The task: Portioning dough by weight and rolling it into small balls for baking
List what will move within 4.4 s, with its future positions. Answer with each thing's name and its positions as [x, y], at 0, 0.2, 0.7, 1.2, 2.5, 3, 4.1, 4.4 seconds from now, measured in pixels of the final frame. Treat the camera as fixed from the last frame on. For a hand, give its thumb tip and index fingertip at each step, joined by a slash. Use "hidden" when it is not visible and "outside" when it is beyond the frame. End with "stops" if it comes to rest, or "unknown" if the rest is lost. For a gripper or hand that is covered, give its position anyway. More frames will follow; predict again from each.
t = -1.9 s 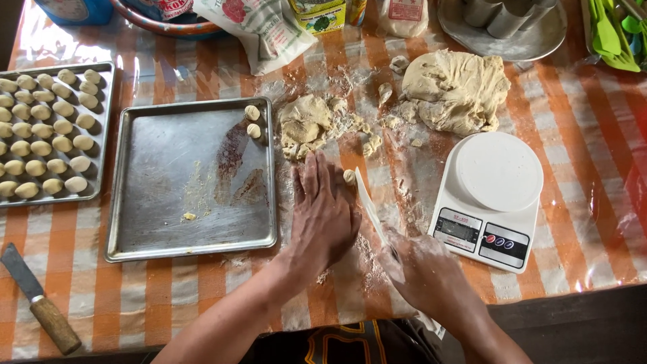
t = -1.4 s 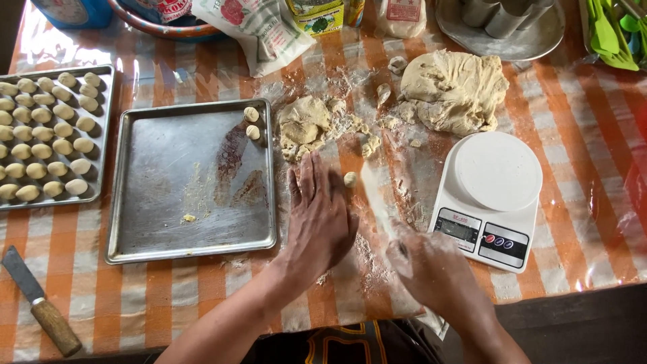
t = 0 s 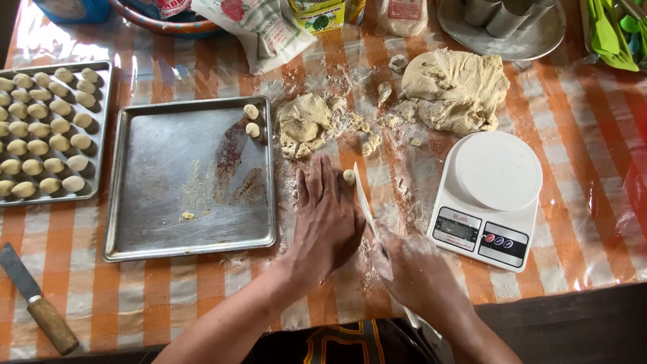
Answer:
white plastic spatula: [375, 235] [388, 230] [383, 230] [379, 235] [388, 229] [381, 226] stops
left hand: [337, 197]/[346, 171] [360, 210]/[340, 170] [360, 218]/[345, 200] [353, 202]/[342, 164] [355, 205]/[339, 163] [358, 212]/[341, 168] stops
right hand: [371, 255]/[388, 263] [382, 243]/[397, 247] [374, 242]/[382, 223] [375, 252]/[383, 225] [387, 240]/[386, 220] [371, 238]/[379, 227] [368, 237]/[382, 234] [370, 237]/[380, 235]

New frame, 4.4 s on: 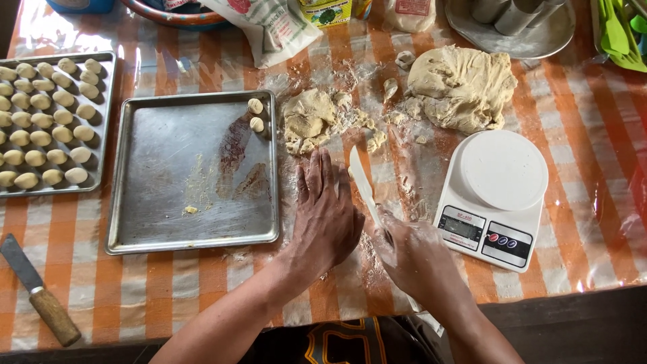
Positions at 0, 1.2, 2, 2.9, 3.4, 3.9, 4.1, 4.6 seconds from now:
white plastic spatula: [379, 224] [394, 218] [390, 219] [380, 228] [384, 233] [387, 236] [391, 224] [385, 226]
left hand: [360, 210]/[344, 167] [366, 220]/[347, 175] [369, 211]/[355, 172] [316, 208]/[351, 169] [351, 195]/[340, 155] [358, 204]/[343, 164] [342, 211]/[350, 172] [348, 208]/[348, 172]
right hand: [372, 236]/[382, 234] [394, 227]/[392, 203] [389, 228]/[401, 247] [379, 238]/[380, 235] [380, 248]/[392, 249] [390, 246]/[398, 255] [392, 238]/[402, 249] [375, 235]/[386, 236]

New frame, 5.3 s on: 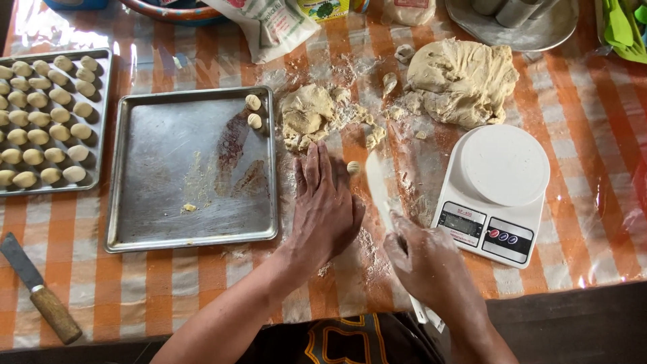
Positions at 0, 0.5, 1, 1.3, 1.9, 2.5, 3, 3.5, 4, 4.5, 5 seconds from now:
white plastic spatula: [389, 229] [392, 226] [393, 227] [382, 223] [377, 228] [383, 233] [392, 221] [391, 224] [393, 225] [394, 240] [393, 238]
left hand: [357, 192]/[342, 157] [330, 193]/[342, 158] [356, 202]/[338, 161] [333, 201]/[341, 208] [326, 190]/[342, 164] [355, 200]/[339, 164] [354, 201]/[341, 163] [335, 206]/[347, 172] [340, 207]/[342, 180] [348, 213]/[341, 207] [331, 197]/[339, 182]
right hand: [390, 238]/[398, 249] [395, 236]/[405, 248] [398, 237]/[407, 249] [376, 235]/[388, 236] [373, 242]/[379, 233] [381, 247]/[394, 254] [392, 232]/[405, 243] [392, 236]/[402, 242] [394, 233]/[414, 253] [392, 250]/[392, 253] [392, 253]/[396, 263]

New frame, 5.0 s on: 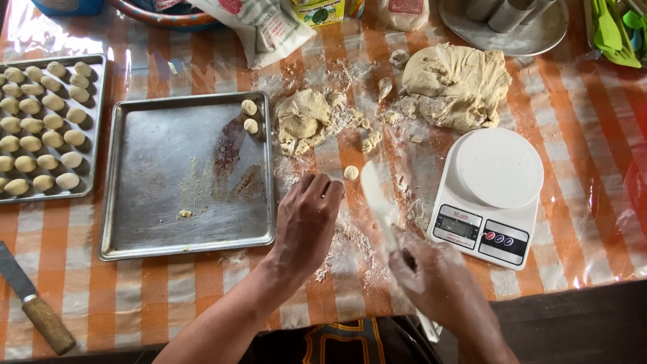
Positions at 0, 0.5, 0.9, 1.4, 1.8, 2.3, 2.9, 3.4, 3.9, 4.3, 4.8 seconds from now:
white plastic spatula: [390, 241] [398, 239] [384, 221] [378, 227] [376, 225] [385, 234] [380, 231] [382, 228] [377, 223] stops
left hand: [328, 200]/[336, 185] [337, 188]/[333, 194] [335, 189]/[337, 170] [353, 204]/[343, 176] [330, 197]/[342, 167] [306, 210]/[339, 165] [348, 205]/[338, 166] stops
right hand: [390, 256]/[394, 266] [399, 248]/[402, 260] [385, 232]/[381, 217] [366, 230]/[381, 240] [376, 244]/[385, 238] [384, 250]/[388, 221] [380, 252]/[393, 250] [380, 243]/[381, 229] [364, 235]/[392, 249] [368, 235]/[374, 224] [364, 229]/[376, 227]

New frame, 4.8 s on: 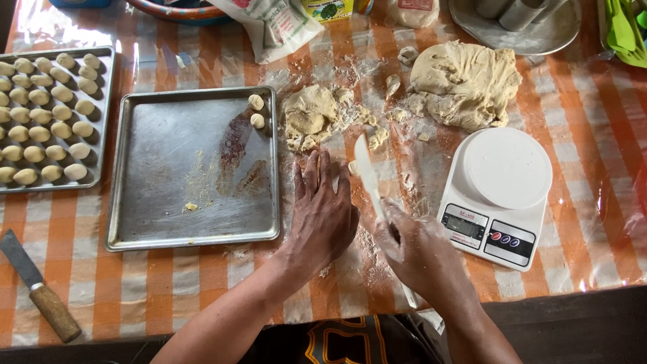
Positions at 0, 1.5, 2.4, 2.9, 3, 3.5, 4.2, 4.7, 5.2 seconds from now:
white plastic spatula: [381, 216] [386, 219] [386, 219] [380, 226] [385, 229] [389, 230] [384, 219] stops
left hand: [351, 206]/[342, 164] [358, 206]/[346, 163] [345, 209]/[346, 170] [339, 195]/[345, 189] [366, 202]/[345, 168] [320, 200]/[351, 163] [335, 213]/[356, 183] [345, 212]/[352, 188] [351, 209]/[345, 162]
right hand: [369, 226]/[381, 225] [368, 230]/[389, 237] [387, 229]/[386, 217] [375, 241]/[384, 238] [376, 241]/[396, 254] [382, 246]/[392, 219] [385, 231]/[392, 241] [379, 234]/[384, 223] [384, 234]/[383, 226]

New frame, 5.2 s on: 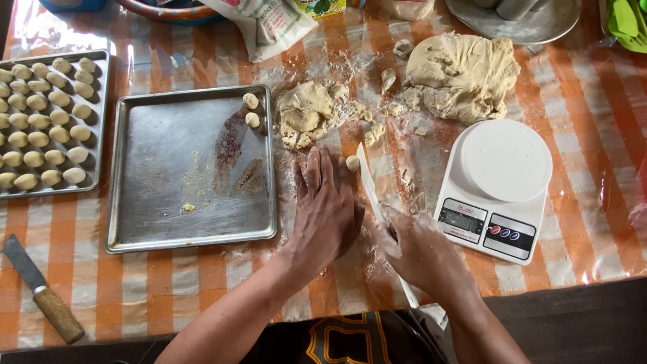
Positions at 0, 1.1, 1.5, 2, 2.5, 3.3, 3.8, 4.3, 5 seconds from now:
white plastic spatula: [379, 219] [376, 225] [378, 223] [392, 214] [397, 214] [395, 213] [394, 214] [392, 209] [388, 209]
small dough ball: [353, 163] [348, 166] [351, 168] [353, 168] [313, 157] [251, 140] stops
left hand: [348, 205]/[340, 158] [339, 181]/[337, 153] [322, 210]/[350, 171] [360, 186]/[356, 146] [345, 175]/[349, 171] [257, 147]/[254, 129] [260, 144]/[254, 124] [259, 148]/[251, 120] [261, 141]/[260, 126]
right hand: [380, 230]/[380, 222] [373, 240]/[387, 236] [377, 234]/[393, 240] [395, 228]/[393, 202] [398, 225]/[394, 218] [399, 227]/[394, 232] [399, 227]/[396, 229] [390, 226]/[397, 200] [459, 94]/[473, 71]

